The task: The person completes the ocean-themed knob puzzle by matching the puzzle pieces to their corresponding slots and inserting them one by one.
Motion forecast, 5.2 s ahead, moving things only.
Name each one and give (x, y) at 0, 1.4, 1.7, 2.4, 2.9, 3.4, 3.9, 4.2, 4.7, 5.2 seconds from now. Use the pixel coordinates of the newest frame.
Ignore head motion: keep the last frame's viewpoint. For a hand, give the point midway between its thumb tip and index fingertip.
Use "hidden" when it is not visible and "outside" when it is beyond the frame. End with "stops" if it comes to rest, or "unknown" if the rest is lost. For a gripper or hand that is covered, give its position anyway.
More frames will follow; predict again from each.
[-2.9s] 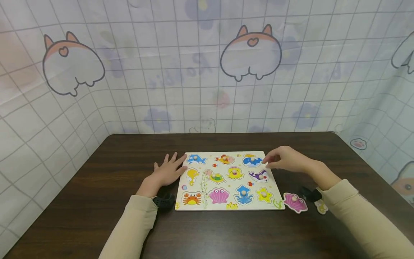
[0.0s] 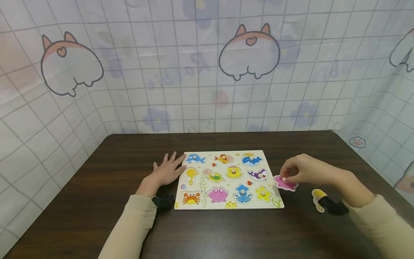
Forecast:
pink shell puzzle piece: (285, 183) (226, 189) (220, 192) stops
right hand: (278, 180) (224, 186) (219, 188) (213, 192) (213, 192) (215, 190) (229, 181) (242, 175) (263, 166) (284, 161)

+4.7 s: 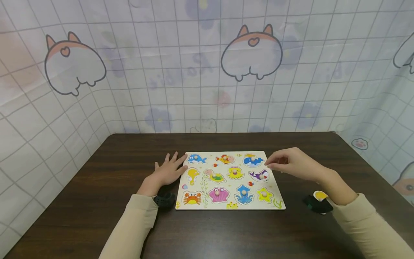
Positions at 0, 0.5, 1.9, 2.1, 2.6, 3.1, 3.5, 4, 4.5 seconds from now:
orange crab puzzle piece: (323, 178) (323, 178) (324, 178) (324, 178) (320, 173) (309, 168) (293, 168) (271, 176) (244, 179)
right hand: (264, 166) (286, 162) (317, 176) (317, 176) (313, 170) (302, 166) (287, 166) (267, 174) (242, 178)

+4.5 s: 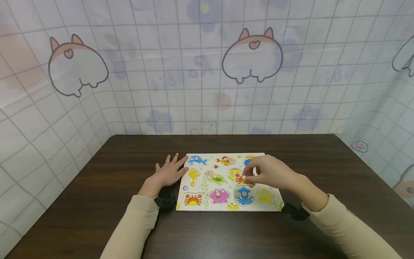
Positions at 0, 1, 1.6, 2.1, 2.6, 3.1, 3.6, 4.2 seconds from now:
orange crab puzzle piece: (245, 180) (204, 192) (194, 199) stops
right hand: (242, 179) (203, 191) (195, 196) (193, 196) (193, 196) (193, 195) (202, 184) (233, 172)

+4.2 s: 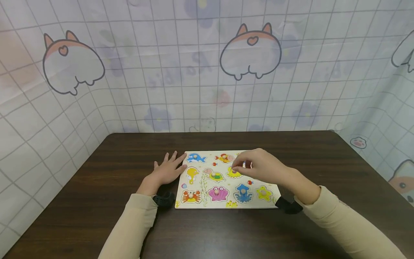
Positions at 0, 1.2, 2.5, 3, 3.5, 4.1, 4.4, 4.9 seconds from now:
yellow seahorse puzzle piece: (321, 199) (321, 199) (315, 191) (295, 174) (268, 171) (237, 166) (223, 168) (205, 170)
right hand: (232, 170) (299, 180) (311, 189) (292, 174) (265, 170) (235, 166) (222, 167) (205, 168)

